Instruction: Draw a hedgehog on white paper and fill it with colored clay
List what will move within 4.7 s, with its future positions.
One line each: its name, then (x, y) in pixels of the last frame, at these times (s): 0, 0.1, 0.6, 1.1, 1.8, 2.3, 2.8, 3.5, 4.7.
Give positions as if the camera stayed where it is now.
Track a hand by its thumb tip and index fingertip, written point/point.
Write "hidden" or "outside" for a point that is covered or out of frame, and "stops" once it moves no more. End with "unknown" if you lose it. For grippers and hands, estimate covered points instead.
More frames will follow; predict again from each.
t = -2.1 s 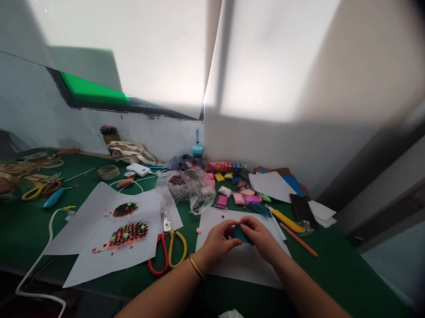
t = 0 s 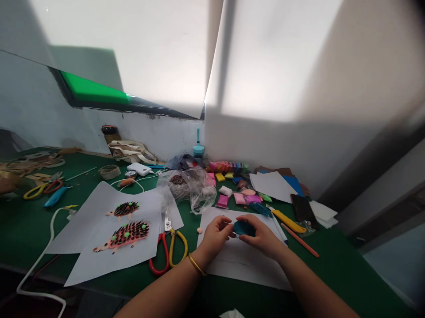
teal clay piece: (243, 229) (246, 226) (241, 229) (240, 229) (242, 227) (240, 233) (239, 238) (241, 239) (241, 234)
left hand: (234, 224)/(231, 222) (231, 220)/(228, 219) (224, 221)/(225, 218) (223, 232)/(231, 232) (232, 231)/(231, 220) (235, 231)/(234, 222) (236, 229)/(234, 230) (240, 235)/(233, 220) (239, 234)/(233, 226)
right hand: (240, 236)/(236, 219) (242, 233)/(238, 218) (238, 234)/(233, 219) (239, 235)/(232, 221) (245, 223)/(238, 213) (243, 227)/(237, 223) (241, 229)/(236, 230) (245, 233)/(232, 229) (236, 241)/(230, 222)

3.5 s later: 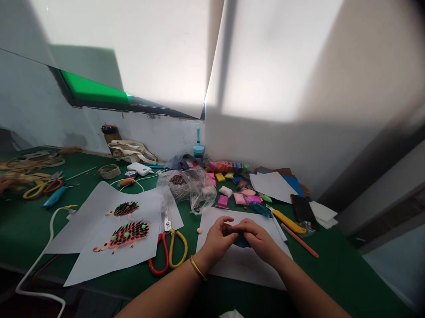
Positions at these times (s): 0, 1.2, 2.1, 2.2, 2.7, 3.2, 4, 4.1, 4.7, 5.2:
teal clay piece: (241, 239) (241, 235) (241, 233) (241, 233) stops
left hand: (240, 235)/(234, 220) (239, 234)/(233, 226) (236, 227)/(233, 222) (234, 225)/(232, 221) (224, 231)/(226, 221) (227, 235)/(232, 231) (226, 238)/(236, 231) (228, 237)/(238, 231) (231, 239)/(238, 236) (231, 239)/(237, 237)
right hand: (245, 234)/(232, 230) (236, 242)/(231, 222) (235, 242)/(231, 221) (238, 240)/(233, 222) (240, 236)/(236, 223) (239, 237)/(235, 223) (253, 224)/(243, 214) (250, 223)/(244, 218) (247, 226)/(241, 221) (244, 229)/(232, 227)

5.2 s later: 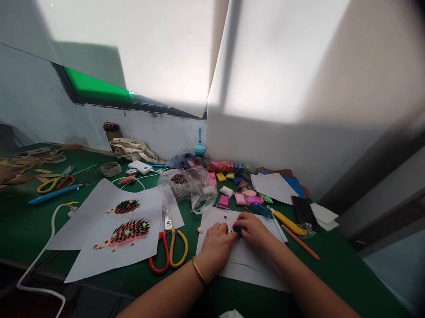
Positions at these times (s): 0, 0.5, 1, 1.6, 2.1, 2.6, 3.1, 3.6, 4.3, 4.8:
left hand: (232, 239)/(237, 237) (231, 239)/(237, 237) (224, 233)/(229, 229) (224, 232)/(230, 227) (224, 232)/(230, 226) stops
right hand: (244, 230)/(232, 227) (247, 230)/(234, 227) (247, 232)/(231, 228) (248, 234)/(232, 229) (246, 238)/(233, 232) (244, 235)/(238, 232) (238, 231)/(237, 233) (237, 232)/(237, 229) (241, 239)/(233, 235) (242, 239)/(233, 234)

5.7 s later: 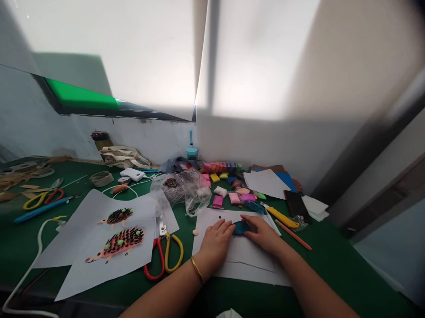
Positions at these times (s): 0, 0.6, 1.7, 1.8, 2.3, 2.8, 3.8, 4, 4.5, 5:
left hand: (227, 237)/(235, 227) (232, 240)/(234, 219) (229, 227)/(237, 224) (232, 227)/(236, 224) (242, 233)/(238, 224) (242, 231)/(237, 224) (228, 218)/(232, 211) (228, 219)/(231, 211) (227, 227)/(235, 218) (236, 226)/(244, 219)
right hand: (247, 232)/(241, 215) (253, 224)/(246, 216) (244, 224)/(239, 220) (245, 223)/(239, 221) (249, 227)/(241, 218) (248, 229)/(242, 219) (242, 233)/(237, 221) (237, 232)/(235, 219) (254, 225)/(242, 213) (254, 228)/(243, 212)

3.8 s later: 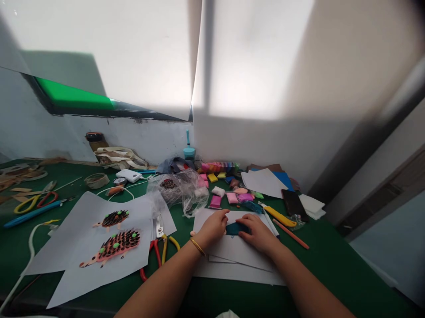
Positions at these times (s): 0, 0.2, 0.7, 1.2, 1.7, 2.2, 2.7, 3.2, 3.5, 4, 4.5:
left hand: (226, 218)/(230, 211) (226, 220)/(229, 211) (224, 228)/(233, 218) (234, 227)/(242, 219) (238, 227)/(243, 218) (244, 232)/(245, 220) (246, 231)/(244, 220) (246, 230)/(244, 220) (239, 223)/(243, 219) (228, 219)/(234, 212) (224, 224)/(229, 216)
right hand: (240, 233)/(235, 221) (235, 233)/(232, 219) (251, 225)/(240, 213) (252, 228)/(240, 212) (256, 230)/(244, 216) (260, 234)/(248, 219) (260, 235)/(248, 222) (260, 237)/(250, 224) (260, 238)/(249, 226) (261, 244)/(249, 229) (259, 244)/(247, 229)

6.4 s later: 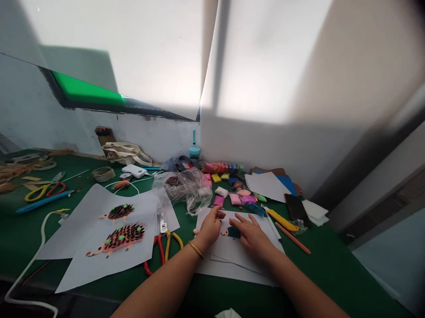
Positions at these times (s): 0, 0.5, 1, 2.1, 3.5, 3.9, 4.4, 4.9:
left hand: (217, 220)/(223, 207) (217, 219)/(222, 208) (217, 219)/(222, 208) (226, 231)/(237, 221) (234, 240)/(236, 219) (239, 253)/(233, 218) (238, 253)/(234, 219) (239, 254)/(237, 233)
right hand: (245, 238)/(228, 222) (244, 242)/(227, 227) (244, 245)/(226, 232) (252, 230)/(242, 215) (241, 237)/(239, 216) (239, 236)/(237, 216) (235, 233)/(232, 215) (245, 226)/(245, 215)

